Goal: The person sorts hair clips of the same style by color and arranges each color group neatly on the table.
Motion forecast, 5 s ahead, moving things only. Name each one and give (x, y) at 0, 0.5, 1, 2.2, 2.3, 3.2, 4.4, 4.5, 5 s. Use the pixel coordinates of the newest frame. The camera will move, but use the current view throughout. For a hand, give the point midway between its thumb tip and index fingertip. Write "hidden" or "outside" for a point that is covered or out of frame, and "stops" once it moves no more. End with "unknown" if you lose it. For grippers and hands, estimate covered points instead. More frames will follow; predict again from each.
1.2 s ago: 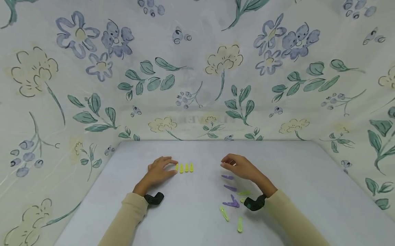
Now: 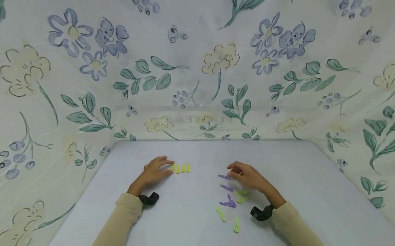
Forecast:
purple hair clip: (227, 188) (227, 188) (227, 188) (220, 186) (220, 186) (219, 185) (172, 177) stops
left hand: (169, 166) (167, 161) (180, 159) (220, 195) (221, 193) (216, 184) (169, 179) stops
right hand: (225, 172) (227, 172) (224, 175) (224, 178) (223, 177) (220, 177) stops

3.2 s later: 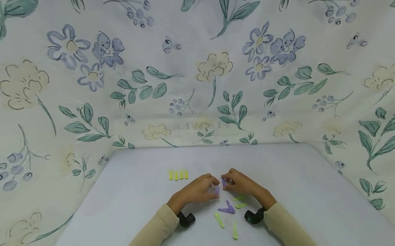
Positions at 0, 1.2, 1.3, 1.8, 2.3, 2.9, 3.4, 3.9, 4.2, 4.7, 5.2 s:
purple hair clip: (224, 182) (223, 182) (223, 182) (223, 182) (223, 183) (223, 183) (223, 182) (222, 182) (223, 183) (222, 183) (216, 178)
purple hair clip: (217, 191) (170, 185) stops
left hand: (214, 190) (166, 186) stops

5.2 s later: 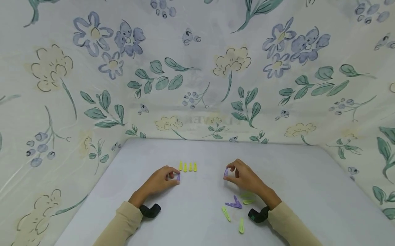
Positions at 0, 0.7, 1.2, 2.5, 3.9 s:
purple hair clip: (226, 173) (197, 173) (185, 174) (184, 177) (186, 177)
right hand: (221, 174) (192, 175) (180, 174) (179, 178) (213, 176)

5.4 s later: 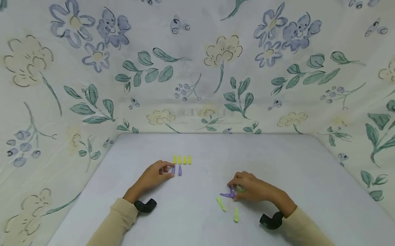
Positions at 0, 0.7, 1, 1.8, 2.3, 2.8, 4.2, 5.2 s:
purple hair clip: (232, 192) (231, 190) (232, 191) (232, 188) (228, 179) (224, 176) (189, 167) (184, 172)
right hand: (227, 194) (226, 193) (226, 193) (228, 189) (223, 181) (221, 177) (183, 169) (179, 175)

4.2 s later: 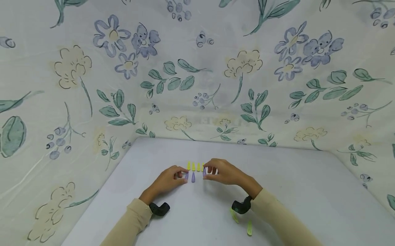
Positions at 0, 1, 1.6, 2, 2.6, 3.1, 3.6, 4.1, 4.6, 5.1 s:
right hand: (199, 174) (193, 180) (193, 179) (193, 179) (194, 180) (193, 180) (194, 181) (200, 179) (228, 191) (232, 207)

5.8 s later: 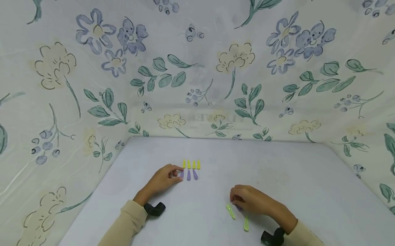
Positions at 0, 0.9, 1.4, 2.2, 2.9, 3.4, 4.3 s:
purple hair clip: (238, 206) (237, 204) (236, 202) (237, 203) (236, 202) (236, 203) (236, 198)

